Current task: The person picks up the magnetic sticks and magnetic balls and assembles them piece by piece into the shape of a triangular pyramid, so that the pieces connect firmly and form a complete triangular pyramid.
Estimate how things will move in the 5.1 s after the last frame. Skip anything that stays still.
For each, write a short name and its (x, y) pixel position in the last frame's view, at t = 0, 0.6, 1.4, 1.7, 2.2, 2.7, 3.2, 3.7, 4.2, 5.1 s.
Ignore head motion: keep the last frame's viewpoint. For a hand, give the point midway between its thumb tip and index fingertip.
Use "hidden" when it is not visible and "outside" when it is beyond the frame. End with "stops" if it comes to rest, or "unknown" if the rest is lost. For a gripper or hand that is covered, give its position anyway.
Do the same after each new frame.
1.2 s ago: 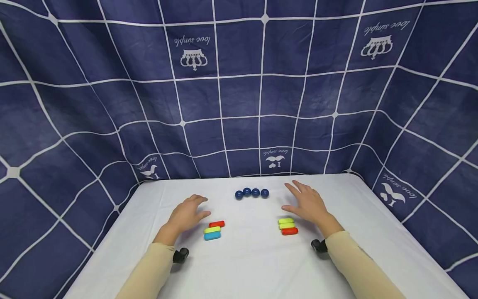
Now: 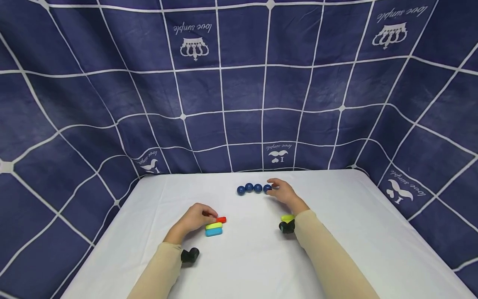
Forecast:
red magnetic stick: (220, 220) (219, 219) (218, 211) (223, 210) (237, 209) (246, 207) (248, 208) (248, 208) (246, 210) (243, 211)
blue magnetic ball: (267, 189) (267, 190) (268, 195) (268, 199) (264, 202) (260, 204) (258, 205) (258, 205) (257, 206) (252, 205)
left hand: (212, 222) (212, 222) (211, 215) (216, 213) (231, 212) (240, 211) (240, 211) (243, 212) (244, 214) (240, 216)
right hand: (265, 188) (266, 190) (267, 196) (266, 199) (262, 204) (258, 206) (255, 207) (256, 207) (256, 206) (284, 217)

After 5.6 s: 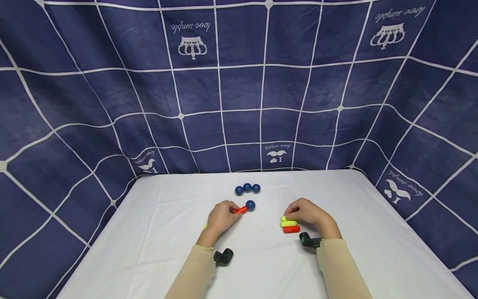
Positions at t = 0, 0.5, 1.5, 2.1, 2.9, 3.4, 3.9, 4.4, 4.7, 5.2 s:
red magnetic stick: (241, 211) (241, 211) (243, 211) (243, 211) (243, 218) (240, 223) stops
blue magnetic ball: (250, 204) (250, 204) (250, 204) (250, 204) (247, 207) (240, 209) stops
yellow magnetic stick: (287, 218) (285, 213) (261, 207) (261, 207) (258, 208) (250, 206) stops
blue magnetic ball: (256, 189) (256, 189) (256, 189) (256, 189) (256, 189) (256, 189) (256, 189) (256, 189) (258, 190) (262, 197)
right hand: (284, 221) (282, 214) (257, 211) (259, 211) (257, 209) (251, 207) (256, 193) (253, 189) (256, 190) (258, 198)

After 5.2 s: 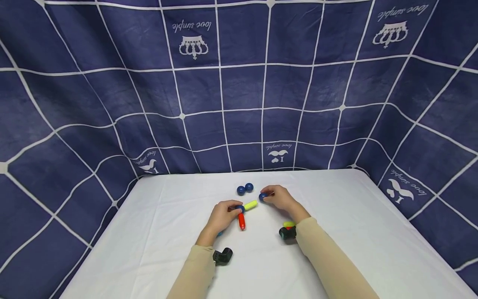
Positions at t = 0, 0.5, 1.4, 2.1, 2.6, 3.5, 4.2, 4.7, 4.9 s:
blue magnetic ball: (264, 197) (260, 199) (258, 199) (255, 198) (255, 197) (254, 196) (252, 195) (248, 194) (248, 194)
blue magnetic ball: (249, 188) (249, 188) (249, 188) (249, 188) (249, 187) (251, 183) (261, 197) (264, 216) (263, 221)
right hand: (260, 198) (257, 200) (256, 200) (253, 191) (247, 186) (249, 183) (258, 198) (261, 218) (260, 224)

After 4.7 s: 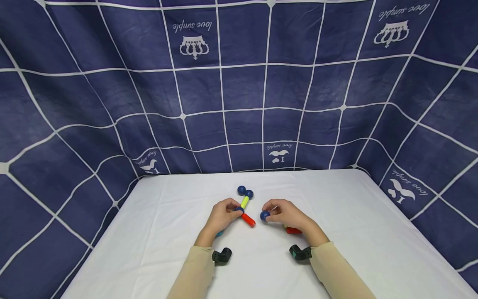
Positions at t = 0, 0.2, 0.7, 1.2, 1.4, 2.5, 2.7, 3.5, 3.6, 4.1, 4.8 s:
blue magnetic ball: (265, 216) (263, 222) (260, 227) (262, 225) stops
yellow magnetic stick: (291, 224) (291, 224) (291, 224) (291, 224) (291, 224) (291, 224) (291, 224) (291, 223) (291, 221) (286, 205) (263, 207)
right hand: (262, 218) (261, 225) (257, 230) (258, 227) (260, 225) (276, 215) (284, 219) (290, 226) (290, 225) (282, 205) (260, 207)

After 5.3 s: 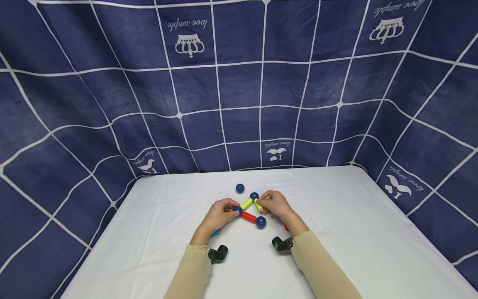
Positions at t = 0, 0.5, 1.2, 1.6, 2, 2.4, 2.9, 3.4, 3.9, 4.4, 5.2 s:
right hand: (256, 204) (256, 204) (256, 215) (255, 217) (256, 216) (257, 216) (256, 218) (257, 218) (262, 211) (286, 225) (286, 226)

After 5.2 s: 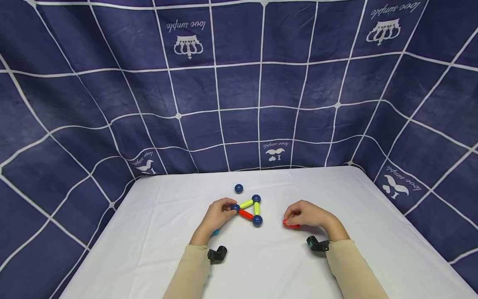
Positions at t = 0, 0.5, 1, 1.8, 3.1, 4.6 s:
yellow magnetic stick: (246, 204) (247, 205) (247, 205) (248, 205) (255, 208) (255, 210)
blue magnetic ball: (256, 199) (258, 201) (258, 201) (258, 201) (268, 209) (267, 212)
blue magnetic ball: (257, 221) (256, 222) (256, 223) (256, 223) (252, 227) (250, 229)
yellow magnetic stick: (257, 208) (257, 211) (257, 210) (257, 211) (260, 218) (259, 219)
red magnetic stick: (291, 225) (274, 200) (261, 192) (259, 192) (269, 200) (269, 203)
yellow magnetic stick: hidden hidden hidden hidden (213, 225) (215, 209)
left hand: (233, 210) (233, 209) (233, 209) (233, 209) (217, 210) (211, 212)
right hand: (284, 225) (271, 198) (259, 191) (255, 195) (266, 204) (265, 209)

